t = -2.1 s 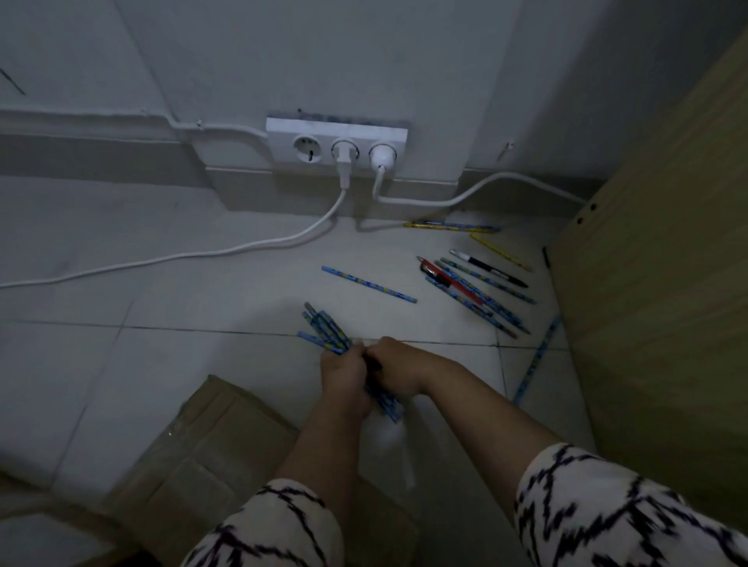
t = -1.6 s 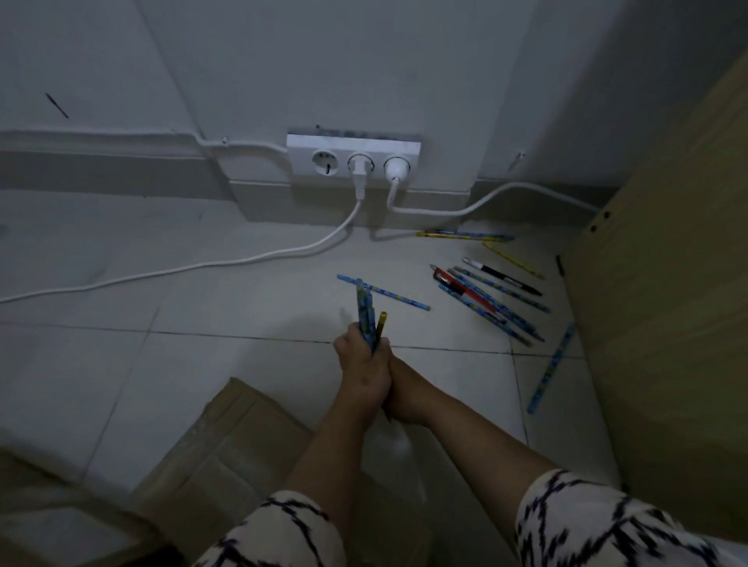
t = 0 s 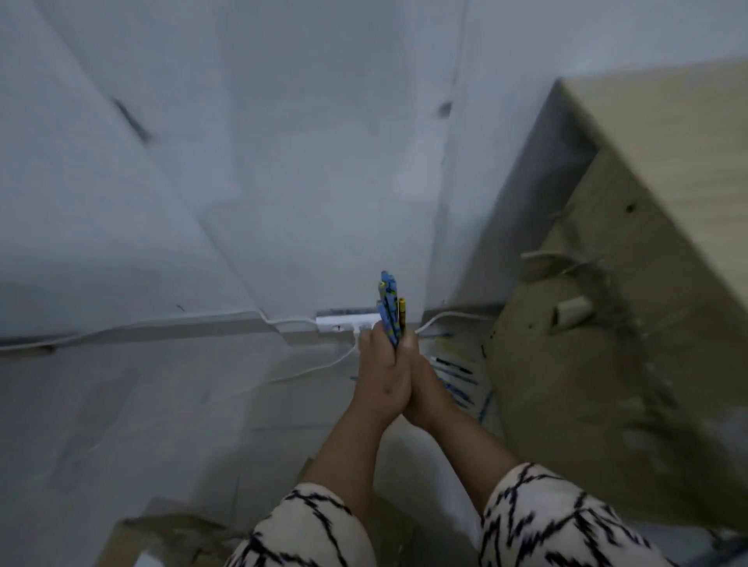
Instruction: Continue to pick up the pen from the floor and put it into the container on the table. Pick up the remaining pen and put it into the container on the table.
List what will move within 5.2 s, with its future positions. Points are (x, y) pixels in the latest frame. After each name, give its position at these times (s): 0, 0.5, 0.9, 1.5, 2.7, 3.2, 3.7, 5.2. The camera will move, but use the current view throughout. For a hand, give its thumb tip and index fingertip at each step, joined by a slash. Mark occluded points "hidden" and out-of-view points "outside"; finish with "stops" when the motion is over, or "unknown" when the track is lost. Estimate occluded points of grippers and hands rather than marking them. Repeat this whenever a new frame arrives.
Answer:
bundle of blue and yellow pencils: (393, 318) (727, 41) outside outside outside outside outside hidden
left hand: (407, 332)/(403, 329) outside/(691, 98) unknown
right hand: (389, 341)/(371, 365) (716, 137)/(654, 114) outside outside outside outside outside (404, 377)/(400, 371)

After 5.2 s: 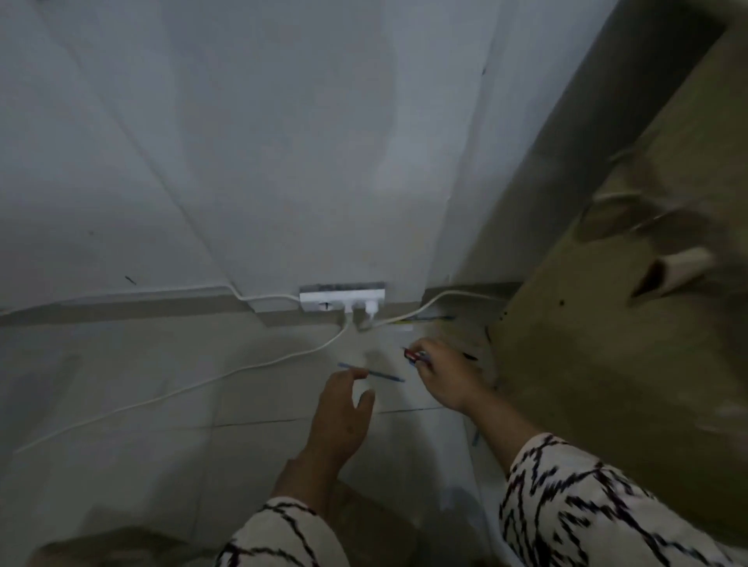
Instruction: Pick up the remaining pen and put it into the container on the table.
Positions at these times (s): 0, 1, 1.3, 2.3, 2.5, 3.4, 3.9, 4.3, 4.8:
blue patterned pencil: (372, 373) (372, 373) (364, 372) (438, 414) (435, 411) (417, 415) (426, 402) stops
blue patterned pencil: (478, 435) (478, 435) (478, 435) (492, 428) (476, 431) (455, 420) hidden hidden hidden
blue patterned pencil: hidden (441, 384) (441, 384) (441, 384) (441, 384) (437, 380) (431, 397) (430, 399) hidden
left hand: (369, 387)/(365, 369) (377, 393)/(370, 380) (374, 386)/(358, 382) (435, 400)/(435, 394) (438, 398)/(436, 391) (414, 399)/(415, 394) (432, 389)/(430, 386) (430, 392)/(428, 384) (429, 386)/(425, 380)
right hand: (417, 361)/(411, 353) (403, 376)/(395, 372) (391, 388)/(385, 386) (478, 418)/(483, 407) (450, 405)/(450, 397) (453, 389)/(450, 388) (436, 408)/(434, 401) (463, 381)/(459, 377) (461, 383)/(462, 392)

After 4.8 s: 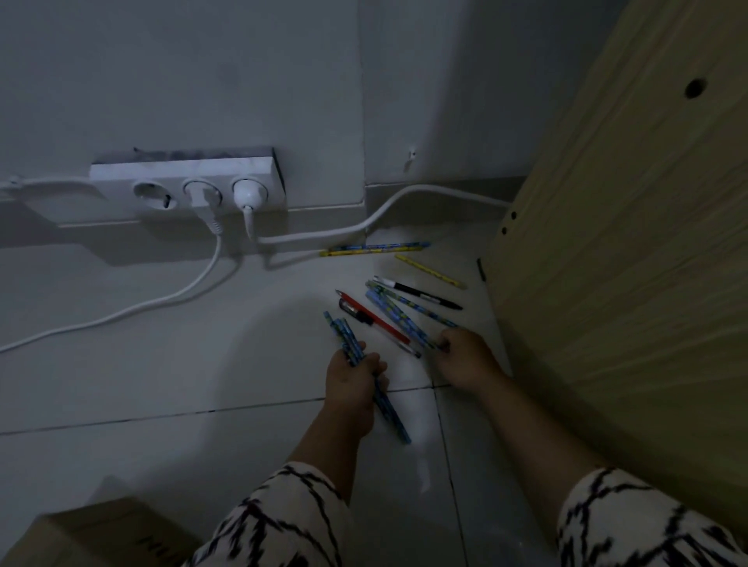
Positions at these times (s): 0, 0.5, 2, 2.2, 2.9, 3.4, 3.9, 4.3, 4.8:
blue patterned pencil: (367, 378) (355, 374) (297, 334) (322, 324) (342, 312) (324, 316) (322, 333) (298, 337) (135, 390)
pair of blue patterned pencils: (407, 321) (365, 362) hidden hidden hidden hidden hidden hidden hidden
blue-green patterned pencil: (416, 305) (416, 305) (312, 316) hidden hidden hidden hidden hidden hidden
yellow pencil: (430, 271) (430, 271) (430, 271) (422, 267) (356, 307) (333, 313) (333, 329) (314, 331) hidden
pair of yellow and blue pencils: (374, 249) (374, 249) (374, 249) (374, 249) (374, 249) (375, 248) (378, 281) (307, 299) (196, 333)
left hand: (375, 354)/(368, 344) (369, 349)/(364, 339) (320, 311)/(309, 303) (341, 303)/(332, 295) (337, 288)/(341, 290) (330, 300)/(326, 296) (326, 312)/(323, 309) (307, 315)/(305, 308) (224, 342)/(236, 331)
right hand: (433, 349)/(434, 363) (392, 341)/(398, 343) (365, 288)/(367, 298) (406, 277)/(408, 271) (356, 300)/(350, 302) (386, 277)/(383, 244) (384, 286)/(395, 280) (327, 309)/(329, 322) (179, 383)/(190, 338)

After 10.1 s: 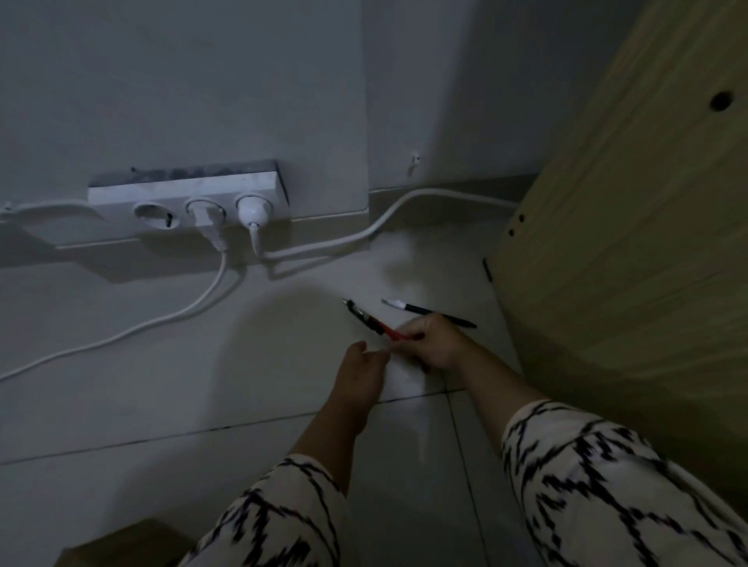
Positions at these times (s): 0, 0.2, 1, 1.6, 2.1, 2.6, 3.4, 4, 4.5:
red pen with black clip: (386, 332) (363, 346) (313, 354) hidden hidden hidden hidden hidden hidden
black pen with white tip: (429, 313) (429, 313) (319, 332) hidden hidden hidden hidden hidden hidden
left hand: (386, 348)/(366, 341) (369, 327)/(371, 326) (317, 332)/(323, 321) unknown
right hand: (391, 348)/(394, 349) (375, 360)/(369, 356) (326, 343)/(313, 342) unknown

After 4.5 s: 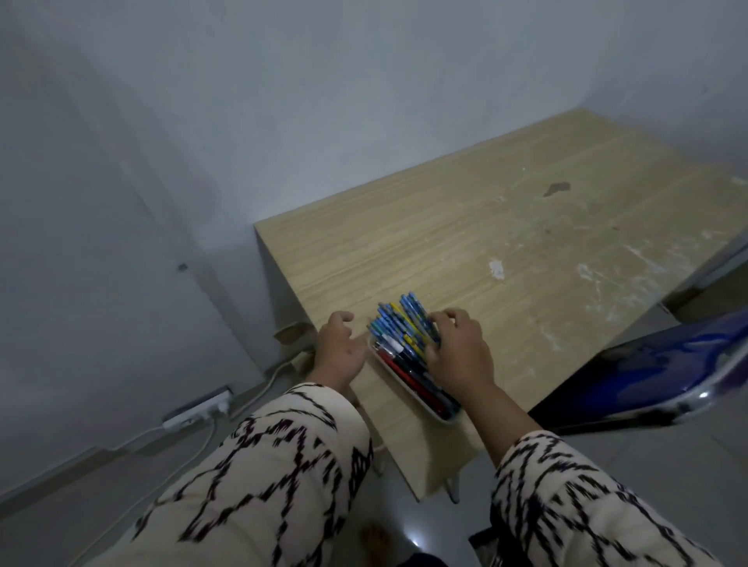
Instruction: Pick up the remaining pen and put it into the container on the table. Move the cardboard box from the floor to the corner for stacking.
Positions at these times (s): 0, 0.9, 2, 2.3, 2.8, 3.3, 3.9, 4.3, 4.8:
left hand: (358, 335)/(350, 318) outside outside outside outside outside outside unknown
right hand: (433, 342)/(431, 315) outside outside outside outside outside outside outside outside

